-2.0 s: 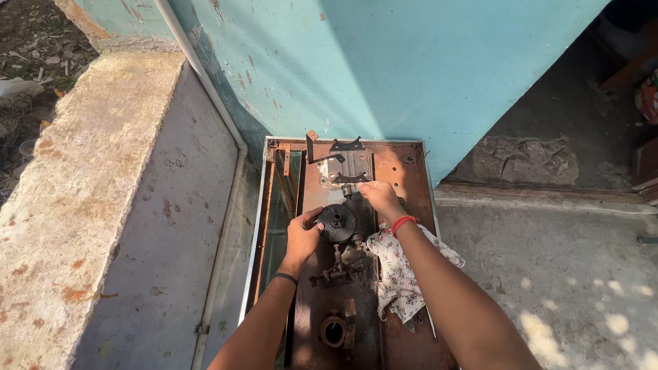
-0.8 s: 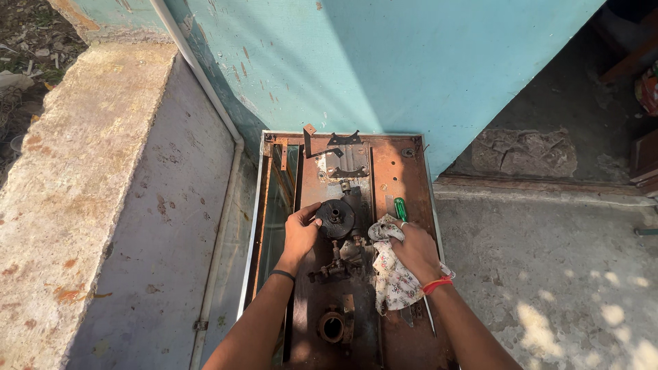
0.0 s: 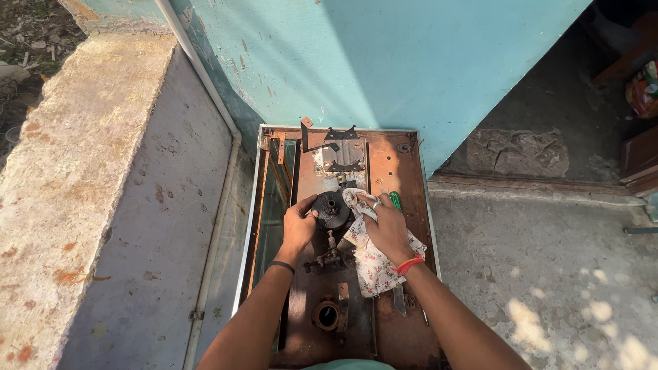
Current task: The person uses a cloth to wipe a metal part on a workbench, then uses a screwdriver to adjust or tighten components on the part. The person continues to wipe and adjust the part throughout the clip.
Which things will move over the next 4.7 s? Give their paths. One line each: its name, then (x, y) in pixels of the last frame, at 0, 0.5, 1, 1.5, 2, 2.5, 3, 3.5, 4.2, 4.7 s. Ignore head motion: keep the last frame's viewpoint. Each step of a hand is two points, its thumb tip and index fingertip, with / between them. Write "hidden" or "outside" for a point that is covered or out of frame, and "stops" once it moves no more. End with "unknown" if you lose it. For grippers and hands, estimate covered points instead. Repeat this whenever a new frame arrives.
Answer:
white floral cloth: (378, 252) (363, 229) (304, 223) (321, 241) (320, 240) (319, 245) (324, 250) (419, 205) (367, 241) (398, 213)
left hand: (314, 210)/(314, 195) (328, 187)/(329, 169) (275, 189)/(284, 155) (323, 218)/(308, 211) (316, 210)/(312, 200) (301, 229)/(299, 221) (304, 245)/(313, 230) (318, 269)/(323, 227) (302, 233)/(297, 217) (289, 237)/(279, 220)
right hand: (356, 226)/(347, 202) (354, 202)/(350, 180) (372, 193)/(371, 179) (381, 220)/(380, 212) (406, 298)/(381, 293) (376, 278)/(372, 259) (358, 265)/(360, 228) (368, 236)/(367, 213) (375, 236)/(371, 232) (403, 254)/(389, 247)

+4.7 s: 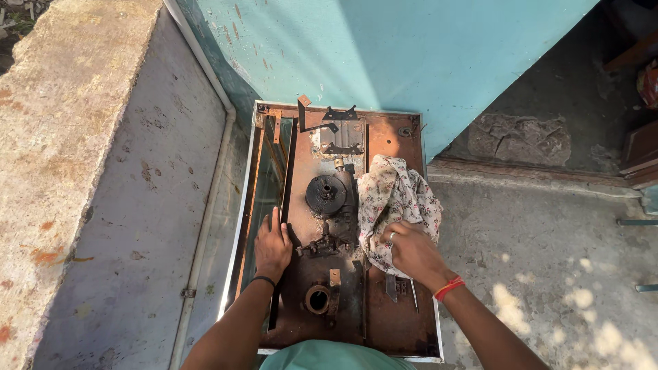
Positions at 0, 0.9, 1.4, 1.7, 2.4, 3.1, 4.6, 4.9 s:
long flat metal blade: (390, 275) (398, 239) (423, 254) (414, 247) (424, 248) (407, 243) stops
left hand: (283, 223)/(273, 205) (284, 207)/(276, 201) (319, 176)/(326, 172) (318, 175)/(326, 171) (317, 175)/(327, 171) (318, 174)/(328, 171) (317, 197)/(326, 207) (314, 198)/(334, 208)
right hand: (398, 247)/(384, 239) (395, 243)/(390, 233) (370, 195)/(376, 196) (347, 190)/(358, 192) (351, 200)/(355, 194) (343, 201)/(346, 197) (343, 193)/(345, 191) (341, 195)/(344, 193)

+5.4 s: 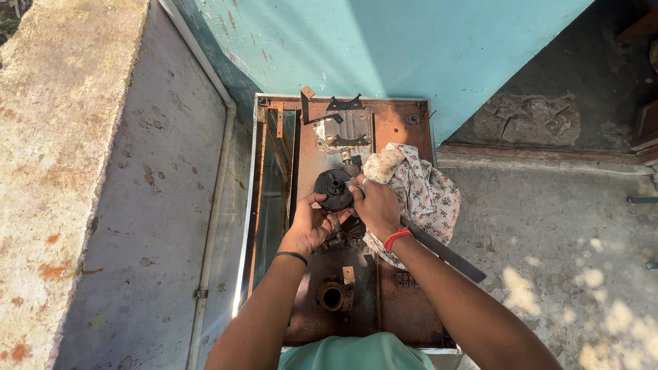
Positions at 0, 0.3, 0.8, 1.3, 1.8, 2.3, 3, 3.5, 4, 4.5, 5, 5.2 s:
long flat metal blade: (417, 232) (409, 256) (413, 248) (409, 257) (414, 243) (405, 254) (406, 256) (412, 246) (410, 251) (415, 247) (407, 251) (412, 242)
left hand: (322, 196)/(341, 207) (324, 194)/(339, 207) (318, 204)/(343, 205) (320, 210)/(338, 212) (324, 211)/(340, 213) (328, 201)/(347, 206) stops
right hand: (351, 194)/(352, 191) (349, 204)/(350, 200) (350, 202)/(352, 199) (350, 206)/(351, 201) (351, 201)/(354, 198) (348, 206)/(349, 201) (351, 209)/(351, 203) (353, 202)/(354, 199) (354, 206)/(356, 203) (351, 203)/(351, 199) (349, 206)/(351, 202) (358, 194)/(360, 189)

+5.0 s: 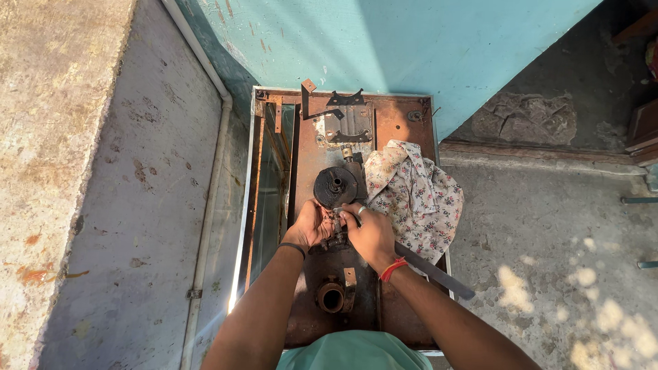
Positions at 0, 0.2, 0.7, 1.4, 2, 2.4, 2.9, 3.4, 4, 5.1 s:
long flat metal blade: (407, 254) (413, 245) (414, 234) (411, 245) (404, 255) (412, 246) (408, 249) (411, 249) (442, 304) (456, 331)
left hand: (328, 199)/(341, 206) (327, 202)/(349, 209) (323, 202)/(348, 205) (326, 201)/(346, 211) (326, 203)/(341, 210) (328, 203)/(345, 210) (329, 201)/(345, 208) (325, 206)/(341, 215) (209, 160)/(196, 181) (100, 166)/(66, 120)
right hand: (349, 207)/(350, 203) (359, 196)/(360, 190) (360, 194)/(360, 190) (357, 196)/(358, 194) (348, 204)/(348, 199) (349, 206)/(349, 202) (348, 212)/(348, 206) (353, 205)/(353, 201) (392, 248)/(390, 240) (384, 284)/(386, 278)

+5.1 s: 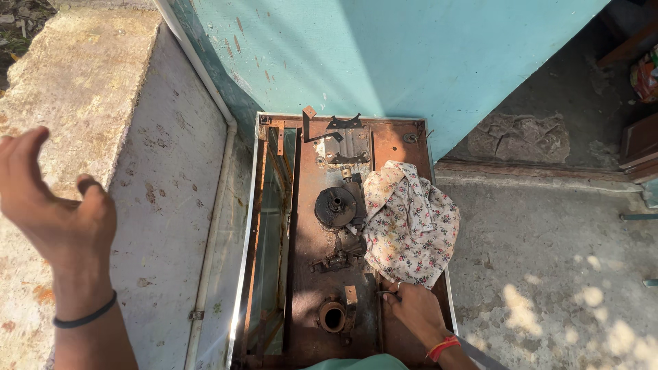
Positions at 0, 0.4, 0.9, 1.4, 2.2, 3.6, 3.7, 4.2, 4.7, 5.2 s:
white floral cloth: (410, 223) (410, 223) (410, 223) (410, 223) (410, 223) (422, 226) (407, 269) (310, 289) (306, 288) (303, 288)
long flat metal blade: (458, 341) (434, 330) (419, 313) (428, 315) (441, 317) (420, 322) stops
left hand: (117, 182)/(89, 141) (308, 232)/(299, 215) (310, 217)/(337, 230) (320, 222)/(335, 225) (50, 172)/(66, 171) (280, 272)/(269, 258) (278, 276)/(271, 252) (308, 318)/(311, 285) (305, 327)/(310, 310) (304, 323)/(315, 301)
right hand: (387, 297)/(389, 292) (390, 261)/(391, 260) (359, 237)/(359, 207) (346, 235)/(335, 220) (398, 256)/(400, 254) (459, 239)/(449, 243) (447, 287)/(433, 286) (326, 333)/(311, 324) (362, 287)/(355, 282) (351, 293)/(356, 252)

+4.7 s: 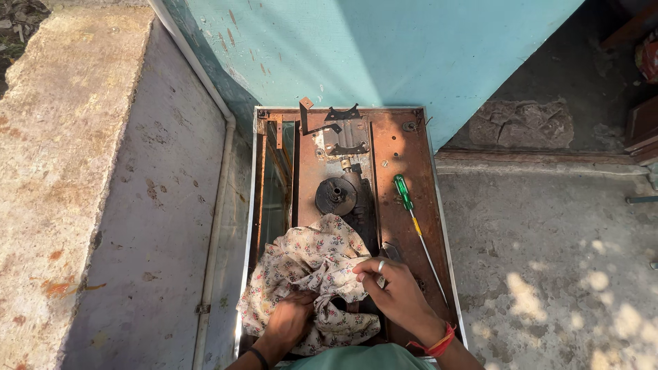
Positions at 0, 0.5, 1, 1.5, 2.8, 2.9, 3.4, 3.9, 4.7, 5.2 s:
white floral cloth: (308, 277) (306, 279) (301, 286) (316, 307) (352, 204) (379, 155) (371, 130) stops
green-handled screwdriver: (416, 226) (416, 226) (416, 226) (416, 226) (416, 226) (416, 226) (416, 226) (417, 205) (374, 138) (369, 135)
left hand: (309, 317)/(314, 301) (308, 313)/(318, 292) (283, 324)/(283, 315) (284, 267)/(295, 248) (322, 176)/(329, 149) (349, 170)/(347, 135) (334, 190)/(335, 151) (358, 179)/(366, 171) (358, 186)/(362, 181) (355, 184)/(360, 180)
right hand: (363, 274)/(355, 269) (352, 280)/(356, 240) (340, 279)/(332, 271) (359, 280)/(362, 276) (375, 194)/(361, 183) (395, 156)/(375, 150) (400, 176)/(419, 160) (405, 175)/(416, 174) (379, 113)/(385, 96) (378, 120)/(375, 94)

